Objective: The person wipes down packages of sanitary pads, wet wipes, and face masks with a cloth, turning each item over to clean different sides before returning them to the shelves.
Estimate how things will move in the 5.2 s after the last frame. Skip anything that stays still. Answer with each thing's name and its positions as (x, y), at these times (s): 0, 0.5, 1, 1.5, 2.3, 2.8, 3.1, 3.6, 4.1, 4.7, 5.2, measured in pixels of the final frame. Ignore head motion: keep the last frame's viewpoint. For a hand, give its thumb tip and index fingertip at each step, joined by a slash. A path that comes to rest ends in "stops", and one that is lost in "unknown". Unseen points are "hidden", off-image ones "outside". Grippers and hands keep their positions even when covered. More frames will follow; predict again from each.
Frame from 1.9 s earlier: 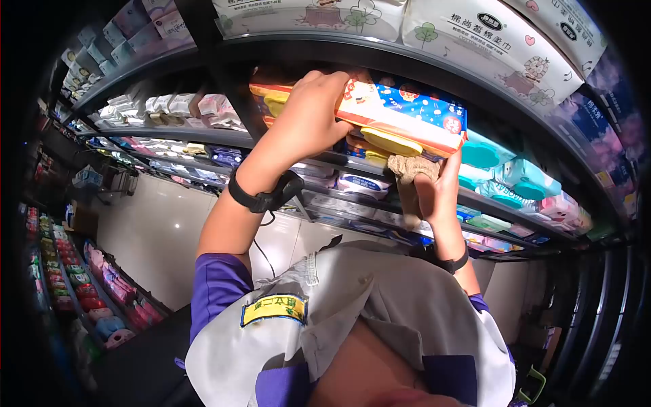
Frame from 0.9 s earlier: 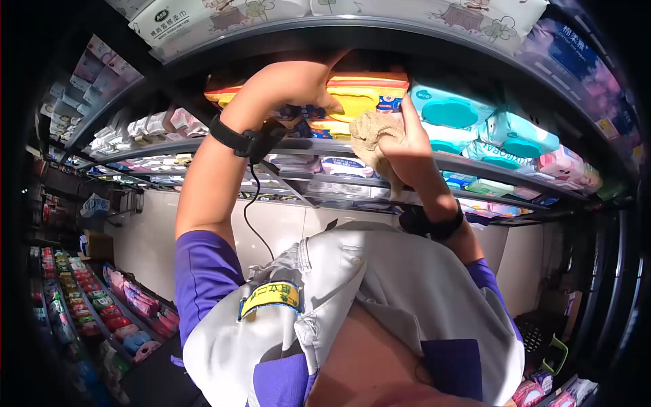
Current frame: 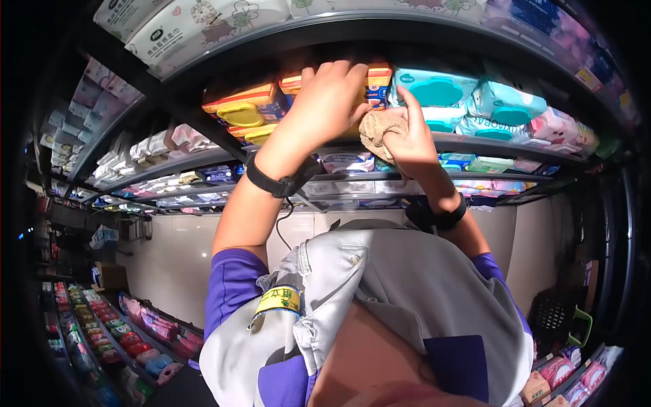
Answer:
beige cleaning cloth: (381, 132) (417, 152) (447, 158) (511, 156) (561, 165) (604, 177) (604, 166) hidden (636, 148) hidden hidden
left hand: (363, 102)/(364, 69) (394, 130)/(411, 109) (442, 152)/(438, 143) (509, 172)/(519, 157) (557, 177)/(566, 169) (595, 193)/(605, 182) (599, 180)/(605, 166) unknown
right hand: (391, 130)/(401, 85) (420, 158)/(440, 126) (449, 174)/(455, 155) (513, 161)/(516, 149) (562, 169)/(565, 160) (606, 185)/(609, 178) (602, 175)/(607, 163) unknown

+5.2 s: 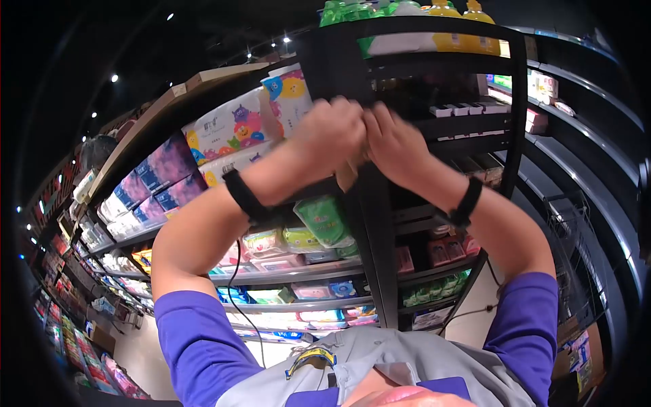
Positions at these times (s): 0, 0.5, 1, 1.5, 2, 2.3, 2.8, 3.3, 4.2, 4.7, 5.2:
beige cleaning cloth: (355, 153) (391, 52) (461, 51) (522, 61) (531, 174) (516, 220) (520, 168) (510, 213) (509, 203) (492, 234) (510, 198)
left hand: (345, 139)/(348, 130) (384, 42)/(382, 7) (451, 43)/(447, 22) (515, 45)/(512, 35) (526, 165)/(531, 155) (516, 203)/(515, 199) (524, 175)/(529, 167) (516, 219)/(521, 213) (515, 215)/(515, 200) (485, 249)/(488, 235) (514, 212)/(521, 194)
right hand: (370, 138)/(366, 118) (389, 37)/(390, 24) (466, 35)/(459, 22) (526, 51)/(515, 30) (527, 166)/(525, 147) (512, 207)/(515, 184) (518, 184)/(524, 164) (508, 223)/(506, 209) (512, 213)/(509, 200) (501, 235)/(499, 221) (511, 200)/(510, 189)

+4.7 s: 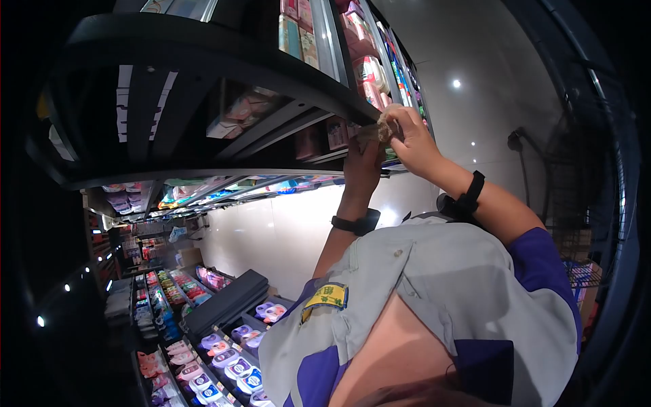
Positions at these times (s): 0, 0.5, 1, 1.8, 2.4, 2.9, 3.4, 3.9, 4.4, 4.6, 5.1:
beige cleaning cloth: (378, 129) (348, 104) (356, 64) (334, 26) (326, 23) (326, 1) outside outside outside outside outside
left hand: (376, 147)/(373, 129) (372, 123)/(358, 105) (392, 103)/(384, 69) (377, 36)/(345, 17) (357, 32)/(330, 16) (358, 8)/outside outside outside outside outside outside
right hand: (397, 132)/(386, 113) (364, 99)/(352, 81) (352, 70)/(343, 46) (350, 31)/(333, 22) (353, 34)/(328, 21) (347, 6)/outside outside outside outside outside outside

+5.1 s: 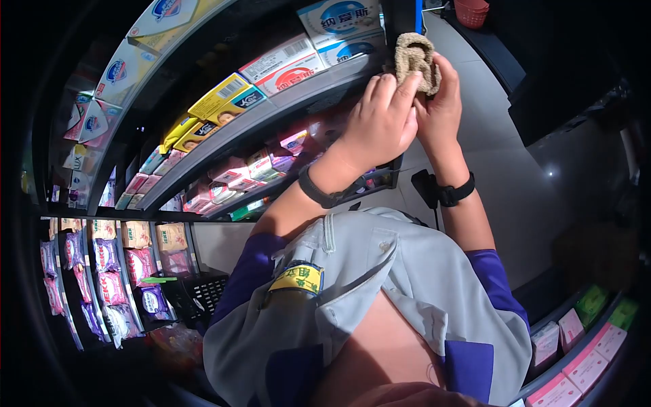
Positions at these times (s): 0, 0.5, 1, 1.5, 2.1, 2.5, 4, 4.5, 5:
beige cleaning cloth: (416, 62) (411, 87) (416, 120) (410, 58) (424, 23) (445, 69) (403, 114) (413, 73) (397, 107)
left hand: (413, 113)/(422, 75) (420, 119)/(419, 90) (420, 143)/(423, 124) (424, 80)/(405, 53) (416, 40)/(415, 18) (447, 79)/(443, 62) (404, 120)/(387, 113) (421, 87)/(402, 82) (399, 108)/(387, 114)
right hand: (415, 83)/(431, 52) (417, 114)/(426, 83) (420, 138)/(425, 121) (425, 91)/(417, 60) (451, 51)/(441, 18) (468, 91)/(450, 70) (420, 118)/(412, 110) (436, 83)/(427, 70) (427, 106)/(410, 110)

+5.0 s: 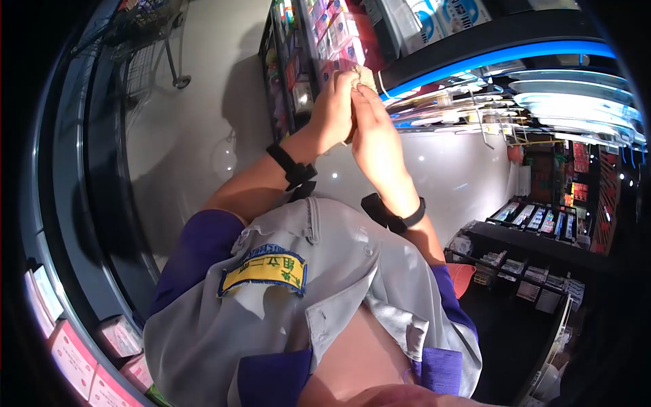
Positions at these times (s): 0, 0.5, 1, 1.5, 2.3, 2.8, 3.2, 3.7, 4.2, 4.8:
beige cleaning cloth: (362, 81) (334, 110) (349, 80) (306, 118) (320, 115) (382, 90) (432, 66) (341, 98) (361, 94) (389, 176)
left hand: (361, 94)/(356, 73) (344, 116)/(342, 101) (343, 95)/(337, 73) (311, 132)/(303, 118) (324, 133)/(319, 119) (374, 89)/(366, 63) (409, 84)/(419, 59) (342, 106)/(342, 97) (350, 99)/(346, 78) (376, 166)/(388, 146)
right hand: (361, 115)/(357, 89) (342, 128)/(331, 110) (342, 108)/(339, 87) (304, 133)/(299, 120) (323, 135)/(317, 123) (401, 133)/(385, 115) (433, 98)/(439, 79) (345, 121)/(339, 104) (372, 125)/(366, 110) (409, 185)/(413, 175)

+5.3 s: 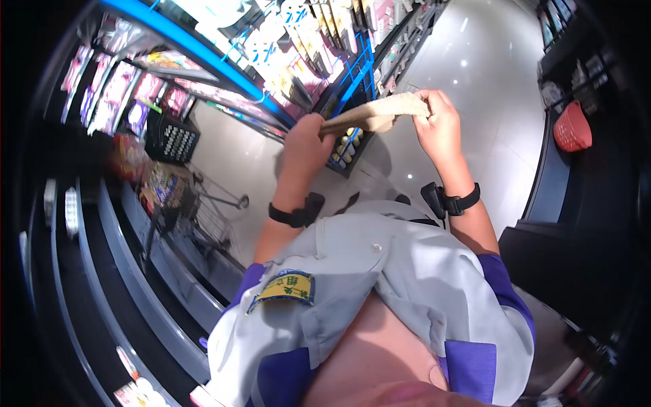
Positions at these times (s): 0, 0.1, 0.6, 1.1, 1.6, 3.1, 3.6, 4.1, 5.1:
beige cleaning cloth: (376, 112) (373, 116) (371, 102) (433, 49) (437, 20) outside hidden hidden outside
left hand: (331, 131)/(322, 125) (337, 130)/(328, 127) (361, 98)/(365, 77) (428, 64)/(423, 42) (432, 25)/(430, 15) outside unknown
right hand: (422, 107)/(418, 92) (411, 113)/(408, 103) (380, 116)/(375, 79) (439, 61)/(434, 35) (442, 30)/(441, 10) outside unknown

